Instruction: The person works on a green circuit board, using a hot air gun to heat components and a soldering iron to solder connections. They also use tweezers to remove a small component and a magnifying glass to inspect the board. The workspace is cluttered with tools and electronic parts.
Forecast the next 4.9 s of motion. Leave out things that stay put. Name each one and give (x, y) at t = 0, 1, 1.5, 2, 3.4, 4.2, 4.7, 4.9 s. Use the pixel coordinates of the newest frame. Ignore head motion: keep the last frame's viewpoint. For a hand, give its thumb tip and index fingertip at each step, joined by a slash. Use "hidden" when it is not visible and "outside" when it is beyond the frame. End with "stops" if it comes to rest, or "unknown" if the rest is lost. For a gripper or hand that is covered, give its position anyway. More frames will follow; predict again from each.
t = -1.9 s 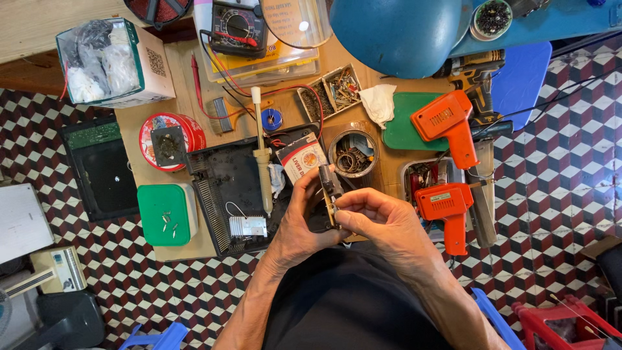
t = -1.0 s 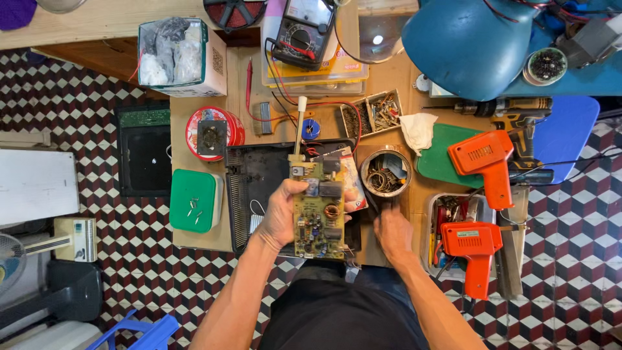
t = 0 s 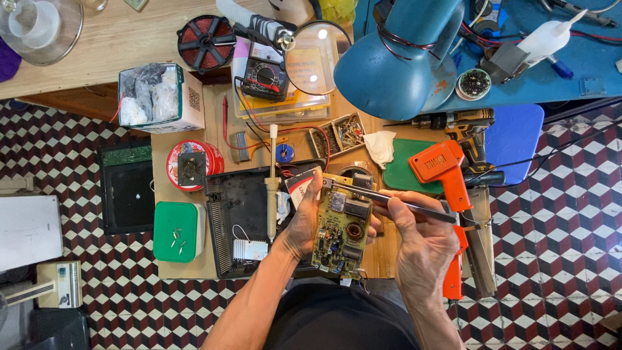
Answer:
yellow circuit board: (341, 226) (359, 220) (370, 219) (379, 220) (360, 212) (355, 219) (355, 221) (349, 217)
metal tweezers: (394, 201) (409, 220) (413, 220) (421, 214) (406, 212) (406, 205) (405, 201) (412, 198)
small square electronic component: (328, 183) hidden hidden hidden hidden hidden hidden (344, 187)
left hand: (311, 171)/(370, 189) (338, 210)/(375, 209) (343, 217)/(382, 212) (348, 219)/(385, 214) (338, 203)/(376, 210) (343, 192)/(371, 203) (345, 194)/(369, 210) (333, 189)/(366, 203)
right hand: (398, 206)/(397, 197) (425, 221)/(420, 220) (427, 219)/(421, 220) (425, 213)/(420, 214) (417, 215)/(413, 213) (414, 213)/(411, 211) (419, 205)/(413, 203) (428, 203)/(423, 200)

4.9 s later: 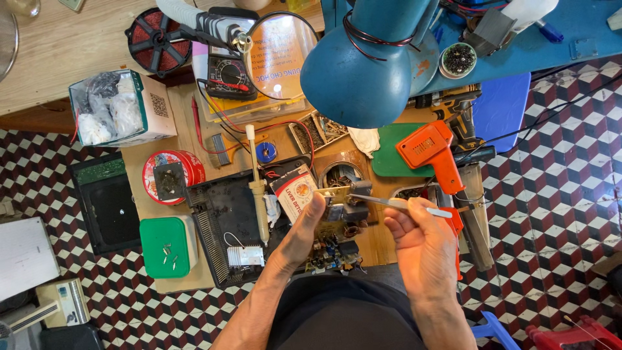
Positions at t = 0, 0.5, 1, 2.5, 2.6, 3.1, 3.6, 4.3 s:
metal tweezers: (400, 205) (391, 204) (387, 204) (385, 203) (385, 203) (386, 204) (388, 207) (394, 209)
left hand: (315, 205)/(354, 207) (307, 185)/(364, 197) (309, 185)/(366, 195) (309, 182)/(360, 196) (309, 182)/(362, 198) (318, 192)/(362, 201) (325, 187)/(365, 206) (317, 188)/(361, 201)
right hand: (418, 204)/(412, 200) (403, 203)/(402, 198) (398, 203)/(398, 199) (394, 200)/(392, 198) (395, 200)/(392, 198) (397, 200)/(392, 199) (398, 204)/(396, 201) (405, 207)/(403, 202)

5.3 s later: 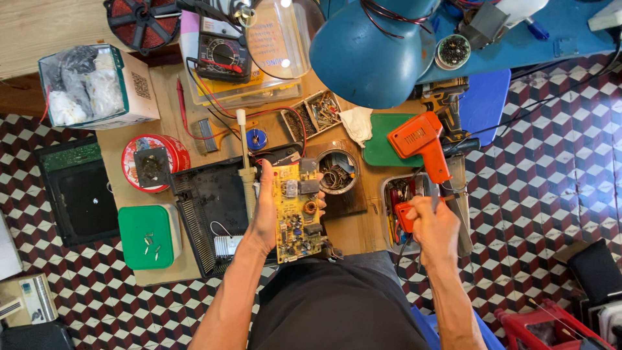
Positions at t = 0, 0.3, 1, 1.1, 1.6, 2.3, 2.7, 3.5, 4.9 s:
yellow circuit board: (297, 211) (295, 209) (298, 209) (301, 211) (315, 208) (326, 187) (335, 169) (331, 167) (325, 175)
metal tweezers: (433, 201) (359, 219) (355, 212) (358, 216) (405, 225) (372, 164) (378, 152) (371, 146) (372, 158)
left hand: (261, 162)/(319, 176) (257, 161)/(319, 178) (251, 153)/(323, 166) (252, 153)/(325, 162) (277, 150)/(341, 167) (306, 127)/(335, 147) (323, 131)/(330, 129) (317, 124)/(325, 128) (322, 131)/(325, 133)
right hand: (416, 200)/(410, 203) (363, 228)/(375, 211) (353, 218)/(363, 212) (351, 220)/(357, 216) (392, 207)/(381, 213) (350, 162)/(353, 169) (352, 151)/(355, 161) (343, 146)/(349, 154) (357, 157)/(358, 163)

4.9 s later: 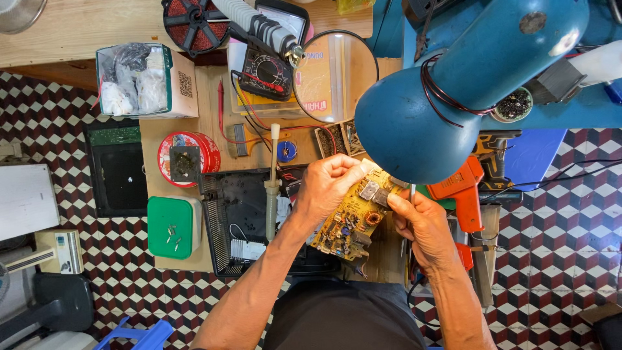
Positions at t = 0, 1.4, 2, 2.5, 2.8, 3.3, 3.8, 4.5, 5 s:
yellow circuit board: (358, 212) (362, 204) (360, 205) (355, 213) (354, 214) (352, 216) (353, 219) (351, 221) (351, 226)
metal tweezers: (411, 202) (395, 212) (386, 215) (398, 210) stops
left hand: (364, 169)/(366, 169) (352, 182)/(350, 175) (348, 182)/(346, 180) (347, 180)/(347, 177) (350, 180)/(350, 176) (348, 178)/(345, 175) (353, 180)/(344, 176) (350, 184)/(348, 174) (350, 184)/(351, 176)
right hand: (395, 198)/(395, 204) (364, 211)/(377, 211) (357, 213)/(374, 215) (372, 209)/(375, 210) (376, 208)/(379, 215) stops

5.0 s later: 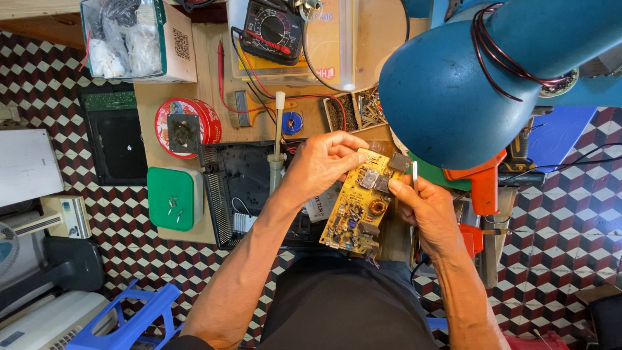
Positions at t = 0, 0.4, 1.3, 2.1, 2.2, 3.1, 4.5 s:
yellow circuit board: (363, 202) (365, 201) (370, 201) (372, 199) (372, 199) (334, 186) (330, 184)
metal tweezers: (415, 183) (410, 176) (408, 165) (405, 158) (405, 158) (434, 226) (419, 226)
small square electronic component: hidden hidden hidden hidden hidden (430, 210) (374, 211)
left hand: (365, 157)/(366, 148) (367, 159)/(368, 150) (370, 161)/(370, 150) (363, 153)/(364, 146) (362, 154)/(364, 148) (311, 152)/(313, 146) (361, 216)/(372, 196)
right hand: (395, 184)/(394, 190) (395, 174)/(389, 186) (381, 163)/(390, 181) (375, 158)/(391, 169) (379, 158)/(390, 173) (440, 218)/(427, 193) (434, 219)/(444, 206)

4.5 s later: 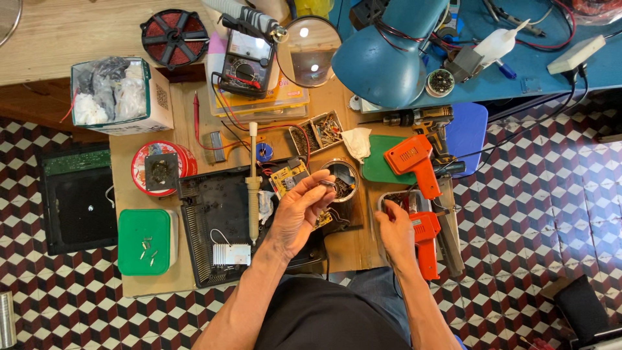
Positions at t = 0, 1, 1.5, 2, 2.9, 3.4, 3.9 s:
small square electronic component: (328, 185) (354, 171) (351, 167) (353, 181) (213, 246) (245, 209) (346, 155)
small crumpled white tissue: (265, 205) (265, 205) (265, 205) (265, 205) (257, 206) (277, 202) (370, 154)
left hand: (320, 188)/(325, 175) (341, 172)/(353, 164) (337, 168)/(349, 167) (343, 181)/(353, 187) (203, 255)/(207, 234) (229, 211)/(250, 198) (335, 148)/(350, 150)
right hand: (378, 210)/(383, 201) (366, 170)/(362, 165) (365, 166)/(359, 161) (360, 183)/(359, 177) (261, 232)/(257, 224) (285, 209)/(290, 207) (378, 150)/(374, 143)

